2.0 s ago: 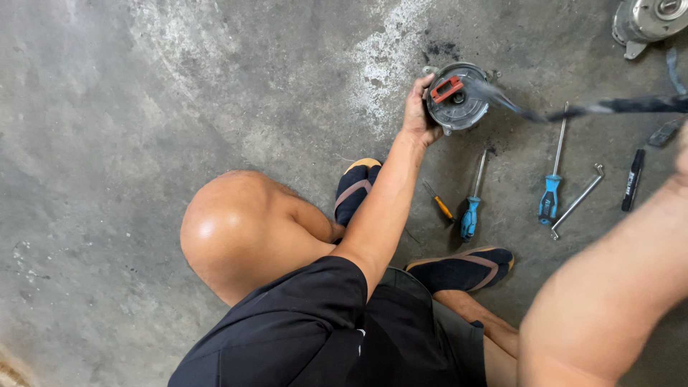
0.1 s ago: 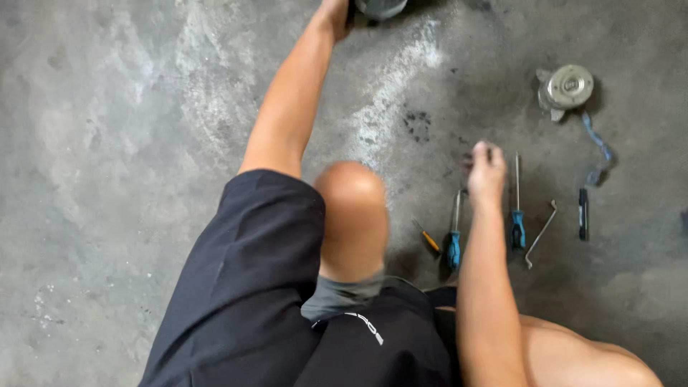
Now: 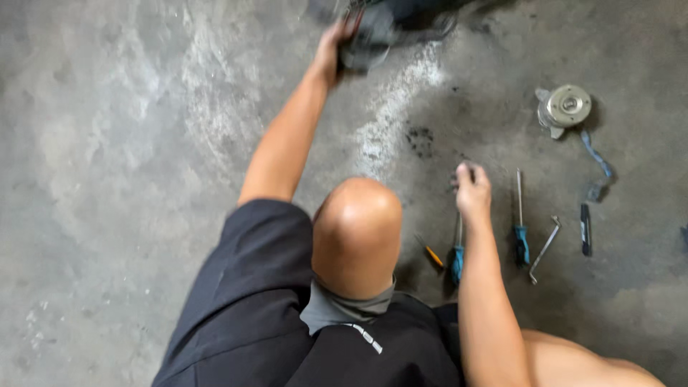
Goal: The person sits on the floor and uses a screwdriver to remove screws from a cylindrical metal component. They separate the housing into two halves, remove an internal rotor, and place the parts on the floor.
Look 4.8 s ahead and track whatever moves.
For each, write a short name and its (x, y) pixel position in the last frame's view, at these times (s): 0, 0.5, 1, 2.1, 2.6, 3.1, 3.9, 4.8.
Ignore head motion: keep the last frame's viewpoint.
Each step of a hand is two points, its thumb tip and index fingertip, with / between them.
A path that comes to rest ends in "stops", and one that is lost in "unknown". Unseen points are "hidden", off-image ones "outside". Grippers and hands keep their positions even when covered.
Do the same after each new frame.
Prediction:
dark motor with red connector and black cable: (368, 38) (261, 106) (242, 109) (247, 105) stops
silver cylindrical motor with blue cable: (565, 109) (565, 109) (565, 109) hidden hidden hidden (412, 176) (407, 196)
left hand: (350, 23)/(362, 17) (251, 103)/(260, 98) (230, 100)/(241, 98) (458, 83)/(461, 52) unknown
right hand: (462, 163)/(461, 163) (430, 193)/(433, 189) (431, 194)/(435, 191) (431, 224)/(469, 226) (426, 222)/(461, 223) (425, 224)/(459, 225) (437, 245)/(473, 234) (441, 261)/(466, 249)

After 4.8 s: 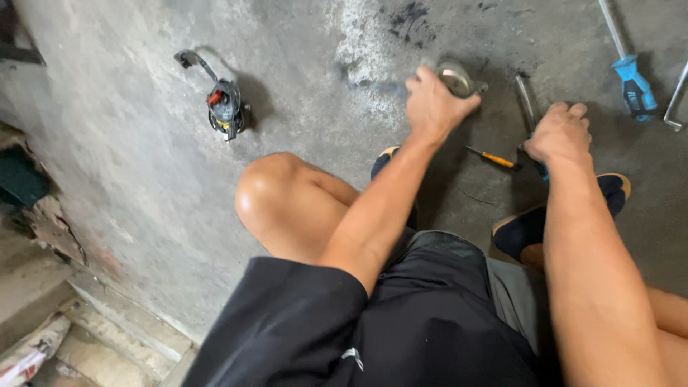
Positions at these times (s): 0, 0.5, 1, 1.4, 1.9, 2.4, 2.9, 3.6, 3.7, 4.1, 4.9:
silver cylindrical motor with blue cable: (451, 86) (458, 102) (460, 107) (464, 108) (465, 108) (471, 106) (471, 105) (465, 96) (467, 99) (461, 109) (462, 111)
blue and black screwdriver: (533, 129) (559, 101) (532, 85) (531, 70) (504, 78) (507, 83) (508, 92) (490, 96) (491, 98) (519, 92) (516, 93)
left hand: (477, 99)/(424, 73) (460, 79)/(431, 73) (456, 85)/(440, 85) (459, 85)/(444, 87) (461, 86)/(444, 87) (462, 85)/(447, 87) (462, 82)/(451, 88) (459, 77)/(444, 82) (457, 86)/(439, 82) (452, 89)/(437, 90) (453, 90)/(438, 91)
right hand: (525, 147)/(559, 113) (546, 116)/(557, 82) (532, 100)/(525, 86) (535, 88)/(520, 83) (530, 115)/(507, 90) (536, 123)/(513, 92) (533, 127)/(527, 103) (502, 127)/(497, 83) (501, 125)/(495, 88) (530, 115)/(525, 95) (525, 111)/(518, 97)

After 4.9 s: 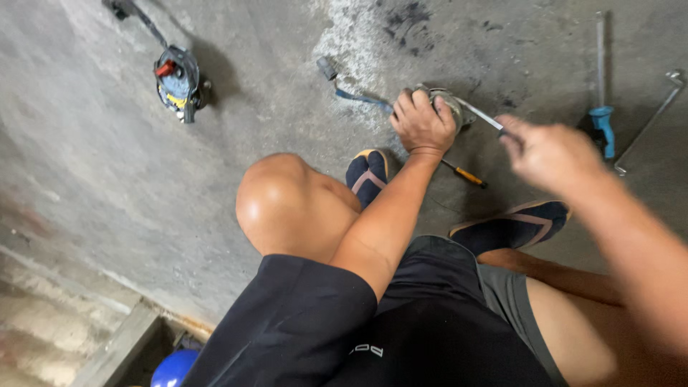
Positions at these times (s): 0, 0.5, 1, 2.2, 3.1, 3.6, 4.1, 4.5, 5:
silver cylindrical motor with blue cable: (443, 111) (444, 109) (443, 109) (457, 95) (450, 86) (414, 92) (443, 100) (440, 111) (439, 110)
blue and black screwdriver: (506, 133) (497, 133) (497, 136) (548, 136) (534, 132) (552, 111) (571, 130) (541, 185) (501, 143)
left hand: (441, 98)/(425, 95) (442, 95)/(425, 91) (442, 94)/(426, 94) (466, 123)/(446, 78) (477, 102)/(417, 73) (427, 116)/(395, 67) (440, 129)/(430, 79) (444, 136)/(430, 90) (450, 127)/(431, 90)
right hand: (507, 139)/(502, 120) (498, 149)/(496, 128) (496, 148)/(495, 128) (541, 147)/(552, 121) (530, 143)/(539, 119) (544, 125)/(553, 102) (560, 141)/(578, 123) (533, 191)/(547, 180) (506, 146)/(499, 137)

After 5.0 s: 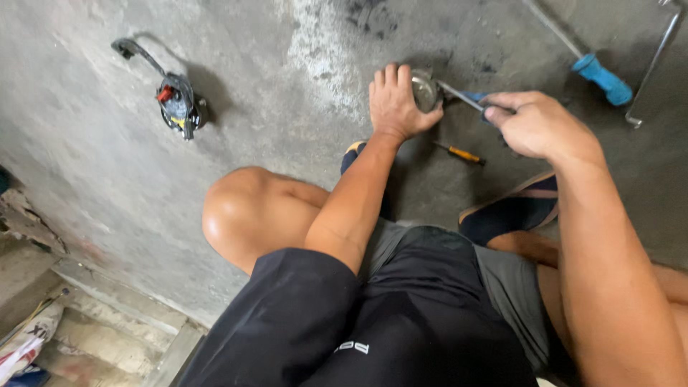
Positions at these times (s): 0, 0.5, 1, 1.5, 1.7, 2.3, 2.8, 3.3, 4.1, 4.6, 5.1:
silver cylindrical motor with blue cable: (423, 91) (424, 92) (425, 92) (425, 93) (424, 92) (425, 93) (427, 93) (430, 90) (443, 66) (416, 47) (416, 59)
blue and black screwdriver: (487, 111) (484, 98) (486, 105) (473, 115) (464, 123) (461, 100) (452, 121) (514, 135) (531, 145) stops
small orange screwdriver: (462, 154) (462, 154) (462, 154) (462, 154) (462, 154) (462, 154) (462, 154) (462, 154) (462, 154) (457, 148) (453, 142)
left hand: (437, 107)/(409, 72) (439, 109)/(411, 73) (442, 108)/(413, 72) (442, 109)/(412, 73) (443, 108)/(413, 75) (442, 109)/(413, 75) (444, 110)/(413, 70) (443, 115)/(417, 64) (450, 75)/(439, 29) (443, 54)/(392, 32) (438, 69)/(388, 47)
right hand: (490, 113)/(485, 105) (488, 108)/(485, 97) (493, 112)/(490, 102) (481, 130)/(484, 113) (468, 133)/(471, 117) (467, 113)/(471, 101) (456, 129)/(464, 113) (530, 158)/(535, 135) (465, 169)/(482, 136) (475, 135)/(476, 119) (468, 130)/(468, 116)

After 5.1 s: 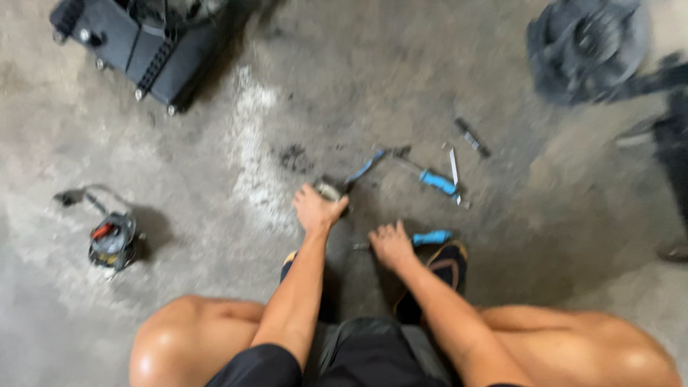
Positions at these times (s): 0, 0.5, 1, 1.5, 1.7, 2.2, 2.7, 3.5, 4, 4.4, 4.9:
small orange screwdriver: (367, 250) (364, 247) (363, 243) (367, 227) stops
right hand: (377, 245)/(374, 235) (372, 252)/(366, 239) (362, 250)/(364, 238) (368, 237)/(373, 223) stops

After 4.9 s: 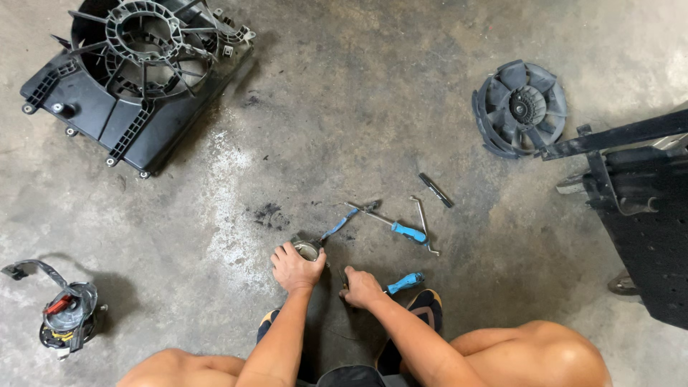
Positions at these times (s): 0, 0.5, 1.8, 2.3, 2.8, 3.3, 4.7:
silver cylindrical motor with blue cable: (306, 252) (307, 251) (302, 266) (292, 260) (328, 264) (325, 262) (330, 268)
long blue-handled screwdriver: (396, 227) (396, 227) (394, 252) (410, 266) (417, 283) stops
small orange screwdriver: (345, 284) (346, 284) (386, 258) (402, 271) (427, 265) (417, 247) (337, 257)
left hand: (322, 251)/(291, 248) (323, 251)/(292, 246) (316, 282)/(282, 253) (308, 274)/(274, 249) (334, 289)/(320, 245) (343, 267)/(305, 246) (348, 269)/(314, 258)
right hand: (342, 294)/(350, 277) (343, 293)/(350, 275) (383, 259)/(388, 256) (407, 283)/(408, 260) (428, 276)/(434, 259) (411, 254)/(420, 248) (337, 253)/(335, 251)

